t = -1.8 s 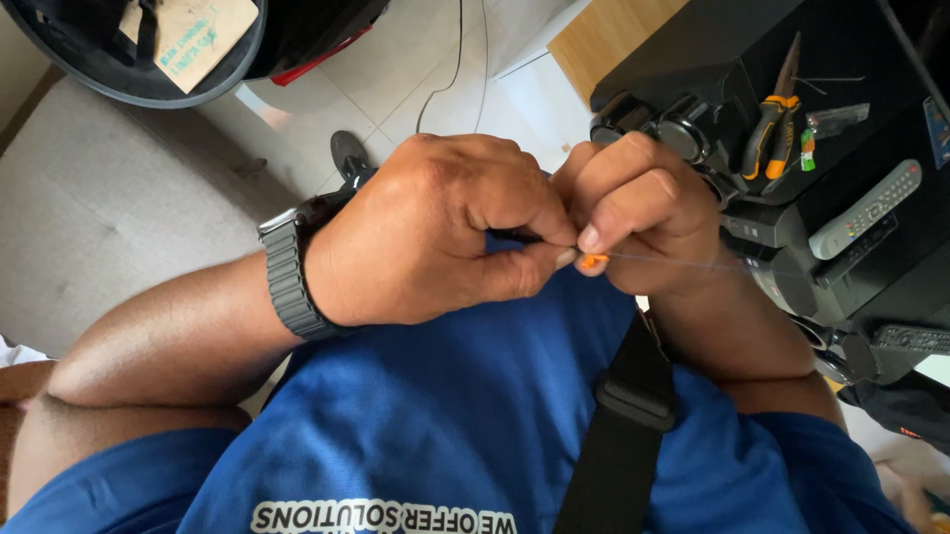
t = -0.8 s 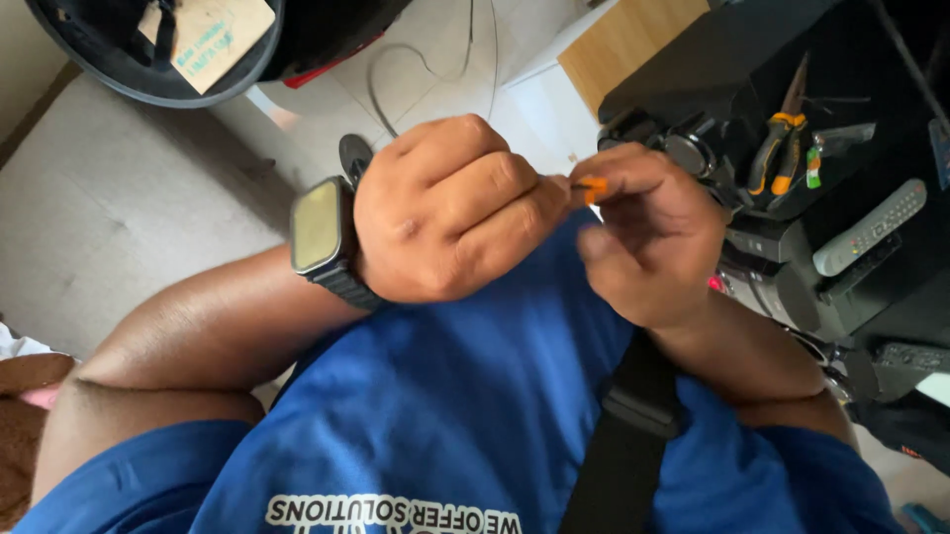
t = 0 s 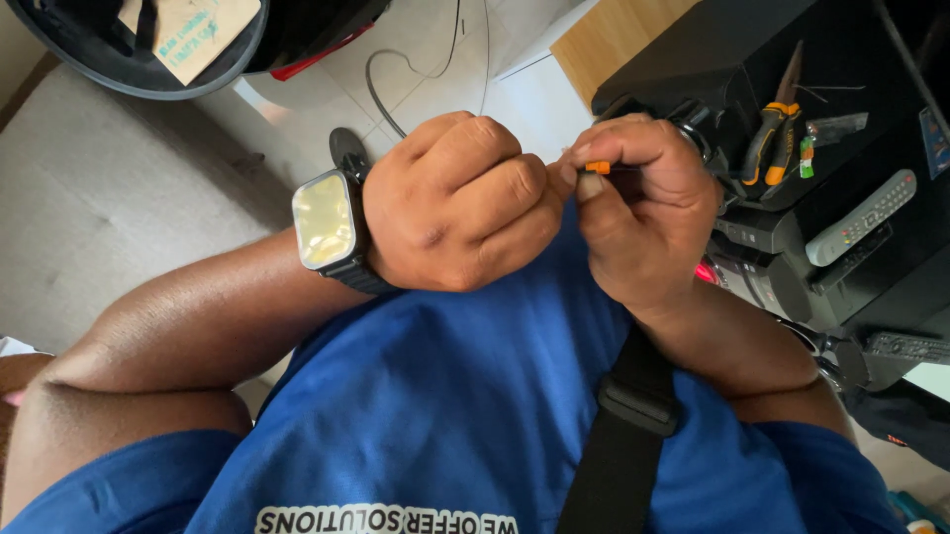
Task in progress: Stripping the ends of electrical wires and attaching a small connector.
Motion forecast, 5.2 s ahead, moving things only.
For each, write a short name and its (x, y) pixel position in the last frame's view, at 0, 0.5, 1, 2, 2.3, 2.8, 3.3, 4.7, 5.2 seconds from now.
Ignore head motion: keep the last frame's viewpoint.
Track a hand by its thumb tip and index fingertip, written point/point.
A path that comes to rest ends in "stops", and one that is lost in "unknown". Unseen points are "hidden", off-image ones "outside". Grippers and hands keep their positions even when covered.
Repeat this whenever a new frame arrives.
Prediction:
small orange connector: (597, 168) (594, 165) (592, 144) (581, 143) (574, 127) (574, 120) (583, 120) (592, 130) (591, 128)
thin black cable: (577, 169) (576, 166) (571, 156) (569, 149) (562, 133) (562, 130) (569, 129) (575, 143) (573, 141)
orange and black needle-nose pliers: (778, 117) (778, 117) (778, 117) (778, 117) (778, 117) (783, 121) (638, 187) (605, 189) (599, 190)
left hand: (542, 169)/(547, 176) (549, 162)/(541, 180) (557, 171)/(556, 152) (558, 161)/(563, 148) (552, 147)/(558, 142) (544, 145)/(572, 118) (554, 145)/(573, 126) (547, 161)/(561, 146) (549, 162)/(560, 144)
right hand: (583, 174)/(589, 169) (582, 171)/(587, 166) (584, 160)/(586, 131) (809, 78)/(815, 72) (798, 98)/(861, 80) (735, 168)/(790, 135) (605, 215)/(623, 150) (569, 218)/(574, 181) (563, 225)/(569, 177)

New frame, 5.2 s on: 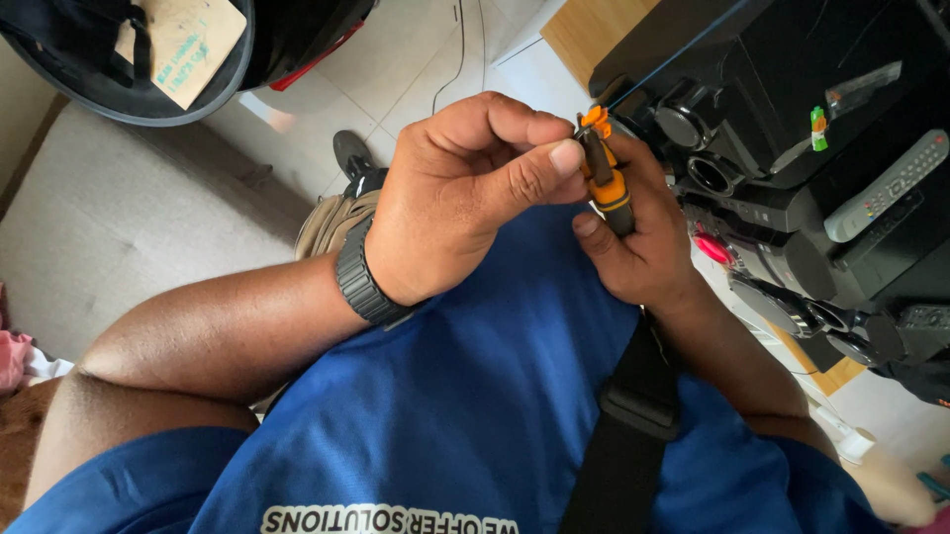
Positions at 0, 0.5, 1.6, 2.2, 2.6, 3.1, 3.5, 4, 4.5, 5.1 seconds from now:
small orange connector: (595, 119) (595, 119) (558, 142) (561, 153) (559, 150) (562, 159) (558, 159) (557, 157) (554, 135) (586, 87)
thin black cable: (577, 133) (581, 139) (551, 167) (562, 173) (561, 172) (562, 177) (561, 179) (559, 179) (555, 160) (594, 65)
orange and black needle-nose pliers: (606, 181) (610, 184) (618, 199) (622, 199) (622, 200) (625, 207) (624, 206) (626, 202) (622, 187) (807, 45)
left hand: (554, 157)/(565, 138) (560, 167)/(564, 158) (541, 154)/(555, 140) (543, 163)/(555, 153) (545, 159)/(554, 147) (546, 172)/(553, 159) (543, 170)/(552, 159) (538, 161)/(557, 150) (536, 139)/(552, 125) (546, 114)/(576, 65)
right hand: (575, 218)/(578, 169) (575, 218)/(585, 161) (604, 245)/(599, 200) (605, 247)/(599, 215) (600, 246)/(604, 220) (612, 262)/(601, 216) (610, 257)/(609, 231) (608, 257)/(606, 228) (619, 250)/(601, 180) (768, 83)/(779, 81)

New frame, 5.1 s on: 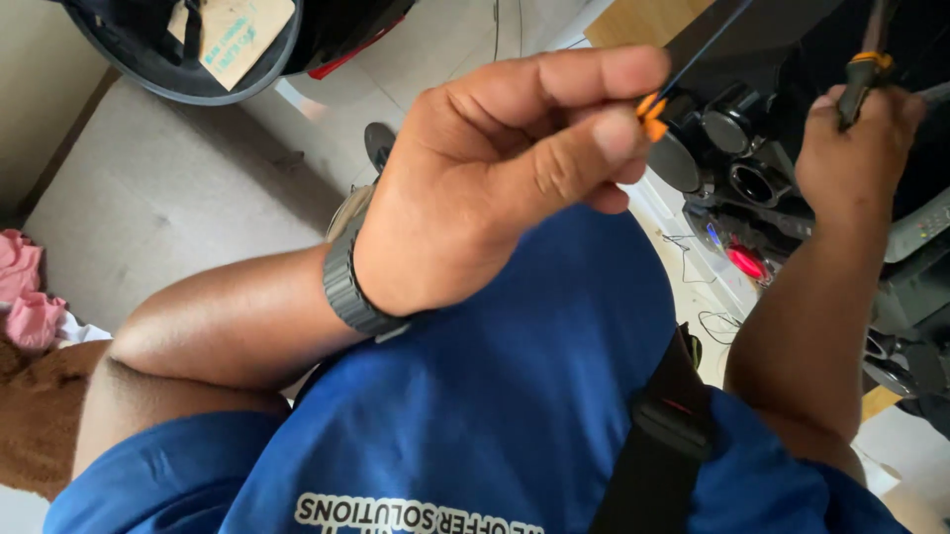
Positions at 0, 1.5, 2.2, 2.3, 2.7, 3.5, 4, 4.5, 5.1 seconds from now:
small orange connector: (652, 116) (677, 204) (645, 196) (645, 199) (680, 202) (678, 231) (673, 232) (673, 228) (666, 238)
thin black cable: (662, 95) (653, 198) (632, 194) (631, 197) (641, 179) (657, 220) (655, 221) (657, 219) (639, 223)
orange and black needle-nose pliers: (865, 70) (841, 83) stops
left hand: (609, 141)/(642, 92) (642, 206)/(601, 176) (595, 221)/(620, 203) (596, 223)/(623, 205) (625, 186)/(578, 138) (642, 227)/(581, 198) (634, 225)/(596, 211) (640, 221)/(584, 194) (637, 237)/(587, 194)
right hand: (820, 106)/(831, 104) (669, 218)/(676, 180) (621, 193)/(639, 178) (622, 191)/(643, 177) (643, 190)/(648, 184) (662, 225)/(671, 199) (655, 231)/(668, 193) (649, 232)/(668, 204) (638, 227)/(664, 207)

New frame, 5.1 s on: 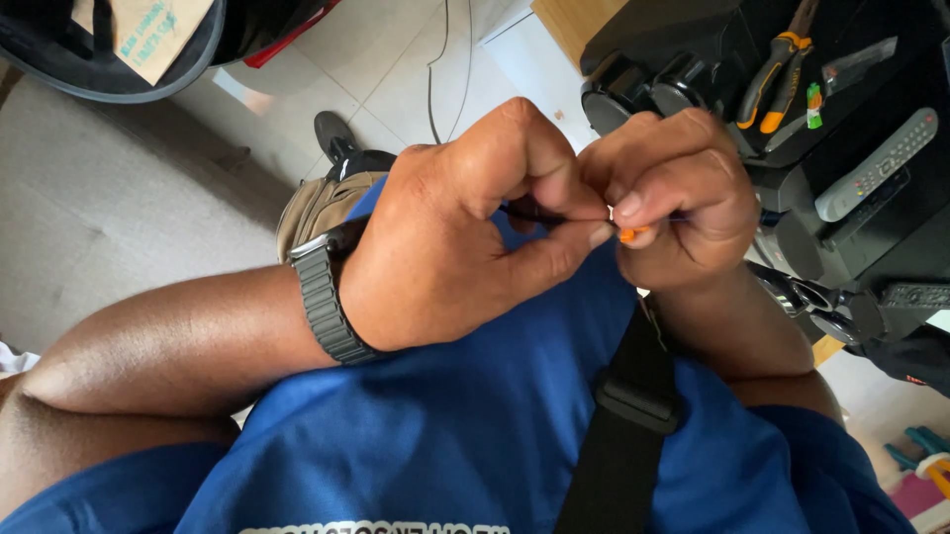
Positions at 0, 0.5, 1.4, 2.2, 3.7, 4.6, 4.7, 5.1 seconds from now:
small orange connector: (629, 234) (627, 232) (618, 237) (613, 155) (593, 168) (606, 197) (606, 195) (612, 201)
thin black cable: (601, 221) (607, 226) (600, 228) (594, 155) (570, 175) (583, 203) stops
left hand: (599, 238)/(545, 195) (597, 230)/(548, 222) (590, 226)/(565, 202) (548, 186)/(537, 207) (556, 196)/(546, 185) (566, 223)/(577, 222) (568, 220)/(574, 220) (575, 227)/(578, 211)
right hand: (600, 225)/(627, 201) (601, 212)/(628, 203) (585, 242)/(617, 218) (600, 165)/(614, 155) (594, 195)/(600, 113) (590, 224)/(598, 185) (587, 215)/(600, 189) (591, 218)/(610, 186)

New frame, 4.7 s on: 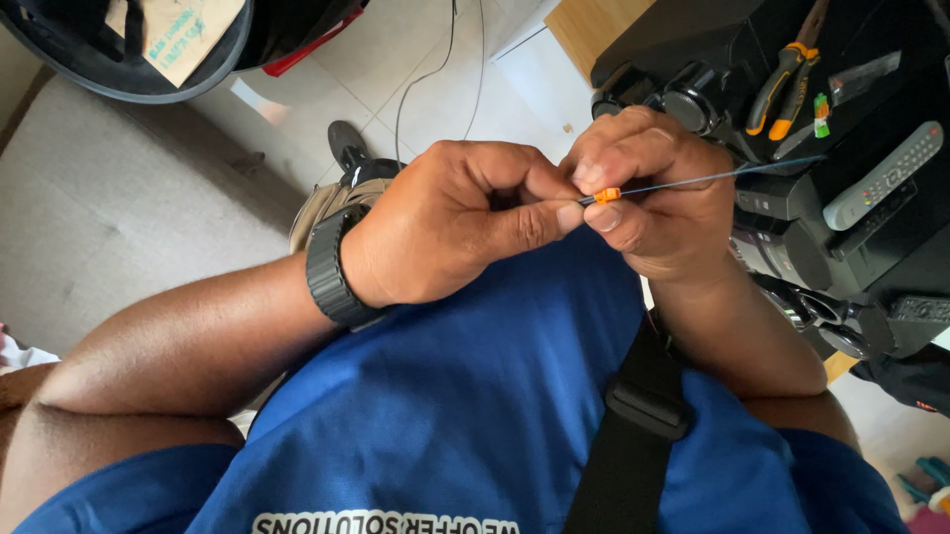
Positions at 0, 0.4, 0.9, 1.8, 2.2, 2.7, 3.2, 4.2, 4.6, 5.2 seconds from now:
small orange connector: (607, 194) (613, 200) (610, 228) (590, 224) (592, 214) (607, 228) (597, 239) (575, 139) (588, 176) (587, 201)
thin black cable: (585, 200) (590, 204) (595, 223) (576, 213) (578, 205) (590, 224) (583, 229) (558, 148) (571, 178) (572, 196)
left hand: (569, 218)/(576, 219) (576, 225)/(579, 209) (580, 233)/(571, 238) (568, 218)/(559, 224) (563, 210)/(575, 209) (574, 231)/(580, 224) (572, 240)/(575, 241) (549, 161)/(568, 139) (560, 190)/(562, 180) (559, 190)/(579, 195)
right hand: (589, 214)/(601, 189) (593, 217)/(611, 186) (584, 226)/(605, 203) (564, 213)/(590, 194) (578, 218)/(599, 187) (580, 234)/(608, 198) (571, 257)/(605, 208) (583, 184)/(605, 115) (575, 184)/(595, 153) (571, 211)/(585, 194)

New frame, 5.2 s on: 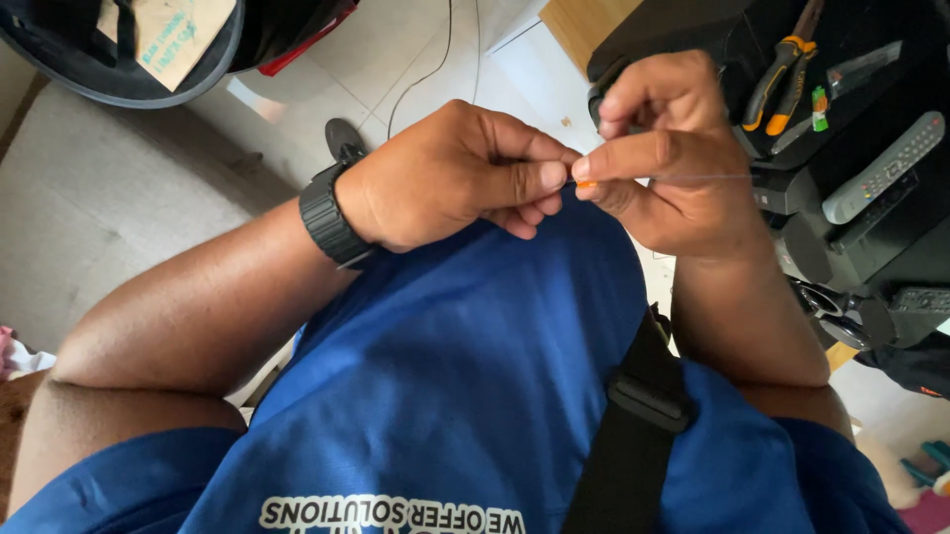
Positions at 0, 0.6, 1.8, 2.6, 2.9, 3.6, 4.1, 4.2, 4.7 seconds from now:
small orange connector: (585, 182) (593, 194) (547, 118) (487, 127) (478, 129) (456, 133) (471, 149) (473, 152) hidden
thin black cable: (570, 178) (579, 194) (506, 118) (502, 119) (500, 137) (500, 99) (501, 102) stops
orange and black needle-nose pliers: (791, 59) (791, 59) (707, 79) (578, 29) (548, 46) (566, 230) (591, 239) (595, 238) (600, 245)
left hand: (556, 172)/(578, 178) (575, 211)/(588, 189) (552, 147)/(555, 103) (495, 159)/(489, 109) (494, 166)/(485, 144) (488, 144)/(469, 112) (497, 150)/(482, 127) (497, 147)/(484, 131) (489, 158)/(483, 149)
right hand: (569, 193)/(582, 176) (577, 222)/(599, 188) (671, 111)/(761, 30) (498, 129)/(519, 100) (502, 158)/(494, 123) (597, 272)/(531, 270) (650, 267)/(594, 272) (652, 266)/(591, 264) (648, 265)/(601, 264)

